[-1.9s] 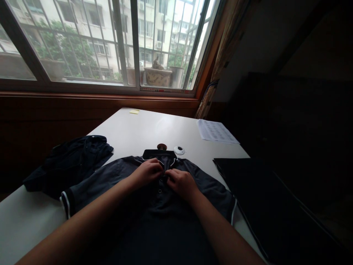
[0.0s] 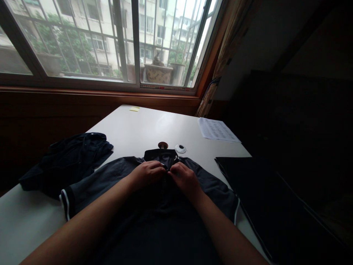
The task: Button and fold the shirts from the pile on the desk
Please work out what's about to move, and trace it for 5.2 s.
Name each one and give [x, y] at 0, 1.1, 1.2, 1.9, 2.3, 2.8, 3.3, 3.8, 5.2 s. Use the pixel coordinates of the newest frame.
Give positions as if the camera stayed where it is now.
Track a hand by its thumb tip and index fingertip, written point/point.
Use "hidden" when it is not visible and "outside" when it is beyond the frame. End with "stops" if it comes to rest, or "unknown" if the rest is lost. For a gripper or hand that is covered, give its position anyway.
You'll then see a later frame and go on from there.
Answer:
left hand: [163, 173]/[164, 173] [167, 172]/[165, 172] [167, 171]/[165, 172] [162, 169]/[159, 172] [159, 169]/[159, 170] [156, 167]/[157, 168] [152, 162]/[155, 161] [145, 161]/[152, 158] [165, 171]/[169, 172]
right hand: [170, 172]/[170, 173] [169, 173]/[168, 174] [169, 173]/[168, 174] [167, 176]/[167, 177] [167, 176]/[162, 172] [169, 177]/[160, 174] [173, 171]/[169, 163] [180, 162]/[176, 151] [177, 165]/[173, 167]

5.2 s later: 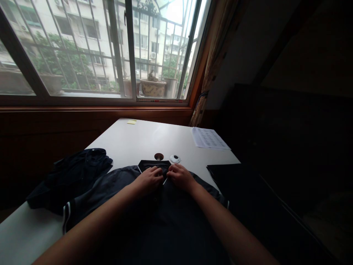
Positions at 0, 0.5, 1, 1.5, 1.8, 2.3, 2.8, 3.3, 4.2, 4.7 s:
left hand: [160, 182]/[164, 182] [145, 165]/[145, 160] [144, 164]/[145, 159] [147, 164]/[151, 157] [174, 181]/[178, 178] [189, 191]/[193, 184] [200, 184]/[206, 181] [200, 182]/[202, 181] [191, 171]/[191, 171] [189, 170]/[190, 167]
right hand: [172, 175]/[168, 177] [170, 165]/[170, 161] [169, 167]/[168, 162] [189, 176]/[189, 168] [207, 191]/[211, 189] [216, 182]/[217, 182] [220, 187]/[217, 173] [224, 197]/[225, 200] [215, 188]/[212, 183] [197, 222]/[190, 208]

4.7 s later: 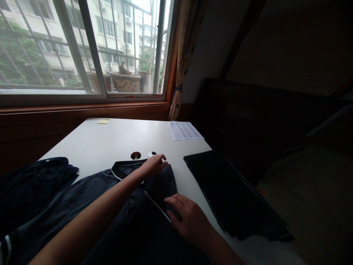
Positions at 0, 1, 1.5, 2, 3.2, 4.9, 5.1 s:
dark polo shirt with white trim: [126, 225] [126, 226] [126, 225] [125, 227] [141, 230] [142, 227] [142, 226]
left hand: [166, 165]/[166, 161] [167, 175]/[171, 167] [169, 179]/[172, 166] [170, 175]/[172, 164] unknown
right hand: [172, 214]/[164, 202] [183, 224]/[173, 218] [179, 212]/[170, 203] [170, 221]/[169, 196] [103, 238]/[101, 214] [116, 185]/[116, 171] [109, 180]/[111, 171]

